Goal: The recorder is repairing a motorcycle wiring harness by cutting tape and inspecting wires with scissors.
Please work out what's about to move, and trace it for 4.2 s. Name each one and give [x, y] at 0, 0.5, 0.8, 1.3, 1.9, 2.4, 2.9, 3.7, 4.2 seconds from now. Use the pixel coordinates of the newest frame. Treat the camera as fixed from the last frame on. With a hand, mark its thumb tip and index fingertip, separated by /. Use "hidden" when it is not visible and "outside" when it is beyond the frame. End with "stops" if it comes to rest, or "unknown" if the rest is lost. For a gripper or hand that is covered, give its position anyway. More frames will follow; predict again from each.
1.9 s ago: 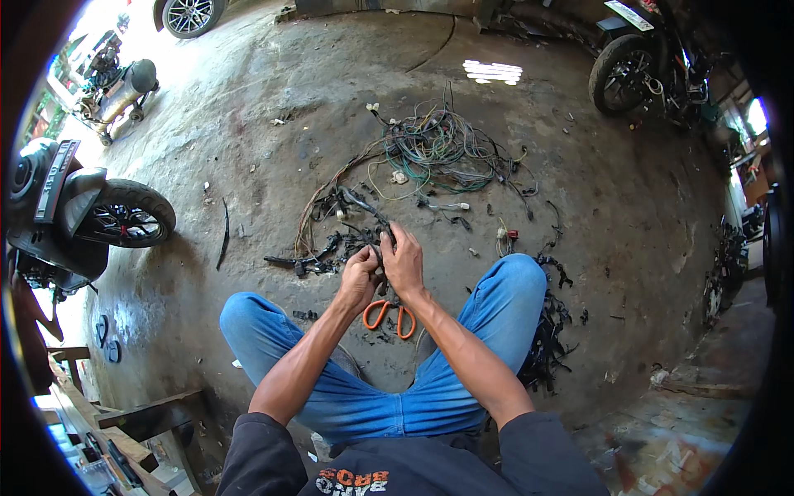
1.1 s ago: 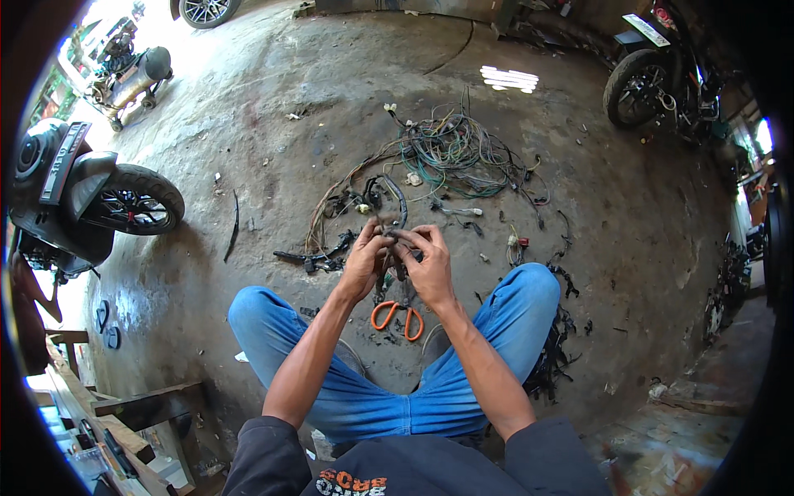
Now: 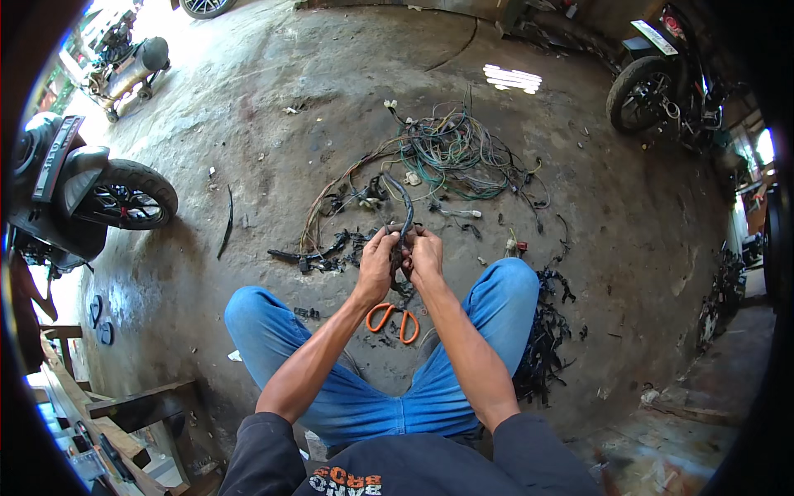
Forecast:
black taped wiring harness with fuse box: [403, 236] [406, 240] [390, 242] [386, 234] [381, 237] [389, 234] [383, 244] [356, 223] [419, 231]
left hand: [395, 233]/[405, 229] [396, 239]/[397, 235] [383, 242]/[387, 235] [375, 227]/[389, 220] [363, 226]/[377, 228] [382, 228]/[390, 233] [381, 224]/[387, 234] [350, 228]/[371, 240] [396, 271]/[390, 272]
right hand: [409, 229]/[404, 227] [408, 216]/[407, 209] [419, 220]/[413, 215] [384, 241]/[388, 231] [384, 247]/[384, 234] [394, 232]/[391, 233] [412, 225]/[414, 226] [429, 211]/[430, 204] [495, 157]/[483, 147]

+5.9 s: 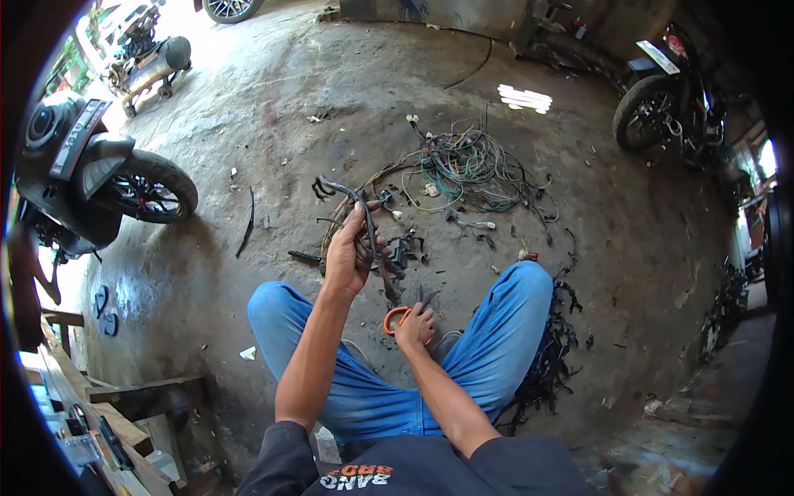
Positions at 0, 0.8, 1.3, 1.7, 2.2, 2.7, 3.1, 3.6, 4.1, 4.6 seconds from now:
orange-handled scissors: [409, 314] [411, 331] [425, 344] [418, 338] [449, 308] [467, 306] [478, 210] [458, 166] [571, 265] [472, 271]
black taped wiring harness with fuse box: [371, 236] [378, 249] [381, 245] [392, 244] [422, 258] [423, 251] [422, 234] [447, 235] [498, 296] [434, 292]
left hand: [355, 206]/[375, 205] [360, 217]/[370, 205] [371, 218]/[385, 208] [390, 227]/[402, 215] [412, 254]/[437, 249] [421, 257]/[435, 228] [432, 264]/[431, 226] [448, 279]/[451, 249] [469, 337]/[478, 326] [414, 315]/[427, 318]
right hand: [395, 324]/[418, 308] [414, 317]/[409, 327] [419, 335]/[408, 331] [413, 324]/[399, 333] [466, 289]/[428, 307] [482, 291]/[447, 303] [448, 219]/[462, 210] [423, 184]/[428, 181] [500, 196]/[513, 222] [441, 178]/[439, 197]

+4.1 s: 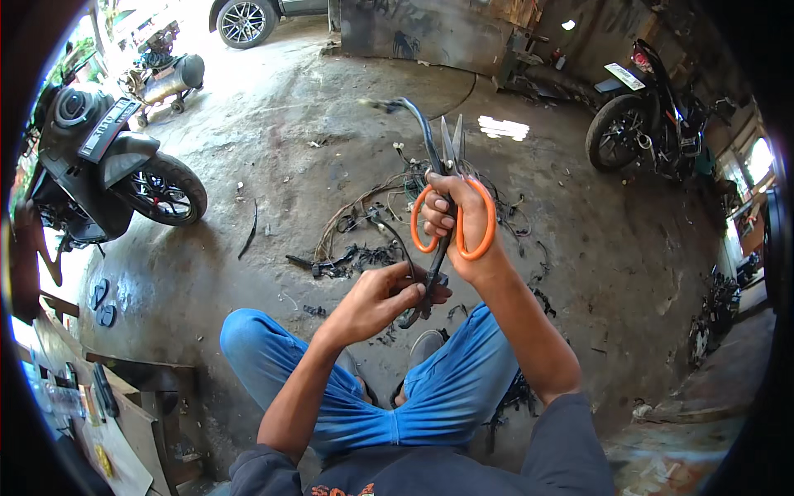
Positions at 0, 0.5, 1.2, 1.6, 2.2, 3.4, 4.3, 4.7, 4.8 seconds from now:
orange-handled scissors: [454, 192] [403, 180] [425, 244] [413, 314] [405, 310] [423, 334] stops
black taped wiring harness with fuse box: [439, 254] [390, 248] [377, 259] [388, 242] [380, 241] [404, 256] [393, 256] [398, 254] [400, 254]
left hand: [420, 291]/[430, 287] [378, 274]/[389, 279] [388, 286]/[394, 281] [395, 271]/[395, 260] [382, 270]/[385, 245] [391, 278]/[401, 262] [381, 280]/[392, 261] [393, 280]/[399, 259] [396, 281]/[399, 260]
right hand: [433, 179]/[444, 197] [390, 165]/[388, 177] [411, 229]/[407, 240] [410, 302]/[394, 320] [406, 297]/[385, 315] [425, 326]/[404, 343] [420, 323]/[397, 349] [427, 322]/[400, 348] [429, 321]/[400, 348]

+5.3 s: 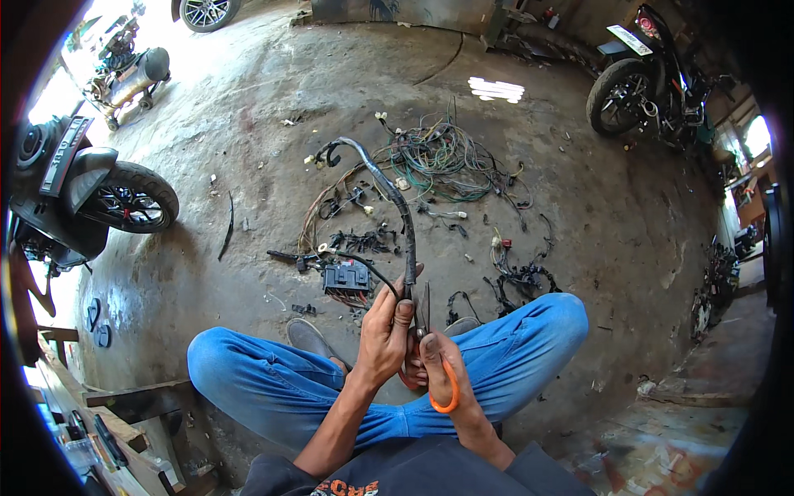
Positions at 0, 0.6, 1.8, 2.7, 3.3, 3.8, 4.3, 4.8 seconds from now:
orange-handled scissors: [428, 352] [474, 337] [439, 339] [513, 296] [495, 230] [463, 239] [476, 227] [480, 270]
black taped wiring harness with fuse box: [411, 263] [416, 282] [426, 258] [422, 268] [441, 283] [446, 278] [443, 298] [406, 271]
left hand: [409, 302]/[410, 271] [411, 318]/[412, 297] [412, 309]/[412, 273] [402, 314]/[404, 283] [415, 344]/[421, 302] [428, 321]/[437, 333] [420, 310]/[425, 343] [381, 293]/[410, 298]
right hand: [428, 339]/[413, 354] [486, 317]/[453, 331] [453, 311]/[419, 337] [526, 275]/[489, 284] [508, 197]/[491, 208] [482, 203]/[460, 226] [494, 190]/[485, 213] [486, 249]/[443, 260]

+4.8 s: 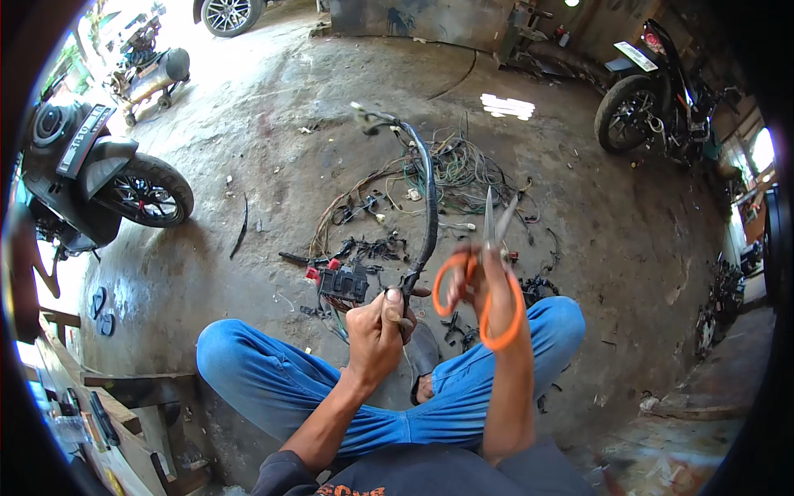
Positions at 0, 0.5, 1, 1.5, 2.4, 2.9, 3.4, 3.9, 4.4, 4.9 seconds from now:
orange-handled scissors: [486, 270] [434, 359] [431, 359] [446, 348] [448, 362] [426, 362] [430, 356] [441, 350] [442, 346] [468, 350]
black taped wiring harness with fuse box: [416, 269] [407, 268] [412, 268] [422, 261] [401, 266] [396, 271] [398, 259] [413, 256] [410, 253] [416, 257]
left hand: [391, 288]/[418, 297] [384, 290]/[410, 293] [390, 296]/[411, 295] [406, 306]/[414, 303] [394, 249]/[406, 264] [380, 244]/[392, 261] [385, 248]/[400, 262] [401, 258]/[426, 276] [398, 260]/[422, 268] [406, 272]/[420, 254]
right hand: [493, 249]/[452, 261] [449, 342]/[405, 364] [447, 346]/[407, 365] [461, 331]/[422, 349] [454, 361]/[425, 370] [425, 366]/[407, 363] [441, 347]/[413, 363] [451, 347]/[420, 358] [449, 335]/[424, 355] [490, 314]/[445, 363]

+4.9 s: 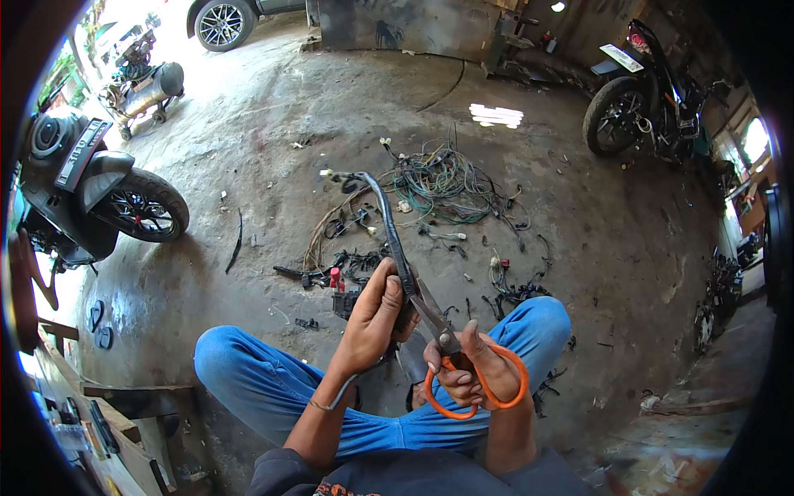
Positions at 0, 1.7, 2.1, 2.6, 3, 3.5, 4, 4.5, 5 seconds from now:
orange-handled scissors: [455, 353] [442, 344] [452, 352] [436, 349] [447, 353] [436, 356] [438, 354] [443, 347] [422, 357]
black taped wiring harness with fuse box: [403, 267] [426, 262] [433, 263] [433, 266] [437, 263] [430, 267] [426, 260] [424, 262] [388, 263]
left hand: [393, 280]/[407, 264] [419, 276]/[423, 285] [422, 284]/[435, 262] [426, 280]/[448, 271] [427, 289]/[445, 270] [421, 302]/[434, 267] [421, 309]/[440, 279] [416, 310]/[435, 282] [374, 273]/[414, 280]
right hand: [475, 318]/[434, 368] [442, 324]/[425, 351] [459, 339]/[432, 362] [454, 333]/[416, 348] [476, 324]/[427, 359] [469, 338]/[409, 362] [476, 322]/[414, 362] [481, 304]/[426, 348] [448, 319]/[397, 369]

